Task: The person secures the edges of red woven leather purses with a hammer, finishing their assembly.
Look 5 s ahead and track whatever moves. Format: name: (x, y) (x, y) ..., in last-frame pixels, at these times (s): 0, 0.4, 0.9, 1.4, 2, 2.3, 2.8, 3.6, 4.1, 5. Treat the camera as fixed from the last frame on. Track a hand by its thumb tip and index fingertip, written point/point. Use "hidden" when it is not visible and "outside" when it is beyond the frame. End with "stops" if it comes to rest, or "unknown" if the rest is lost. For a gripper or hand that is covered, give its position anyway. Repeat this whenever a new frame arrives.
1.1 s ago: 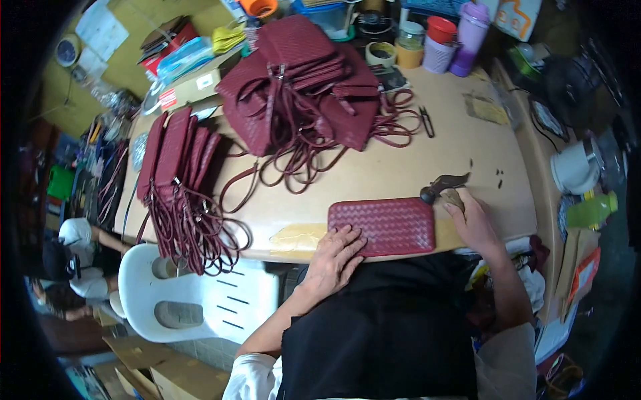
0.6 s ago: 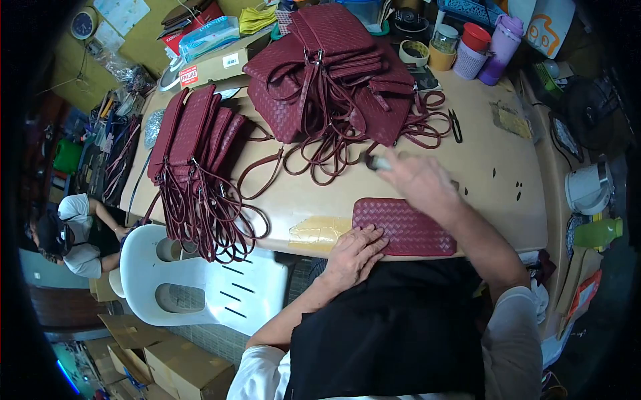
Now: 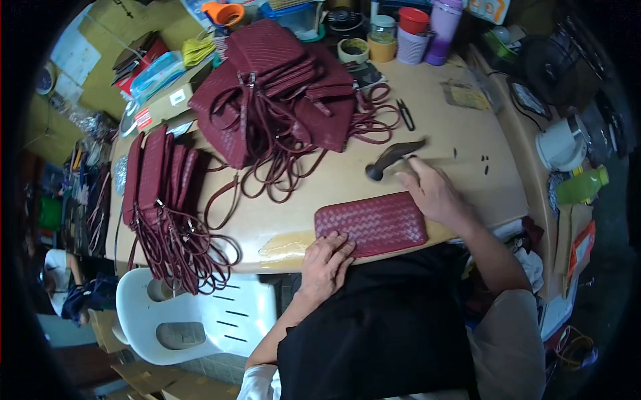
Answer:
claw hammer with wooden handle: (406, 166) (443, 192) (429, 183) (386, 181) (416, 164) (446, 165) stops
red woven leather purse: (371, 225) (373, 223) (374, 224) (372, 226) (371, 227) (375, 227) (358, 251) (359, 262) (365, 254) (361, 231)
left hand: (351, 260)/(353, 245) (350, 259)/(354, 243) (350, 258)/(353, 243) (350, 258)/(354, 244) (322, 230)/(311, 209) (329, 212)/(322, 207) (287, 262)/(271, 254) (333, 231)/(340, 224) (357, 268)/(358, 279) (334, 267)/(323, 243)
right hand: (398, 180)/(406, 171) (443, 194)/(454, 190) (429, 187)/(441, 183) (379, 188)/(390, 181) (399, 170)/(406, 151) (419, 183)/(426, 162) (409, 227)/(417, 220) (343, 231)/(351, 227) (344, 226)/(364, 229) (353, 256)/(331, 223)

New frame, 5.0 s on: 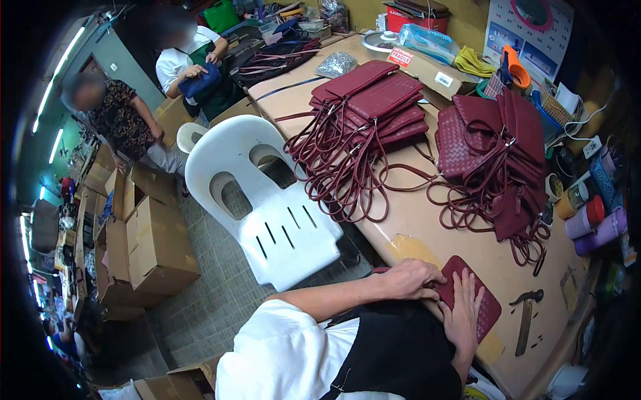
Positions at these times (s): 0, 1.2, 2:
left hand: (434, 300)/(443, 279) (438, 291)/(431, 287) (448, 291)/(442, 283)
right hand: (441, 306)/(458, 274) (440, 295)/(457, 269) (445, 292)/(459, 270)

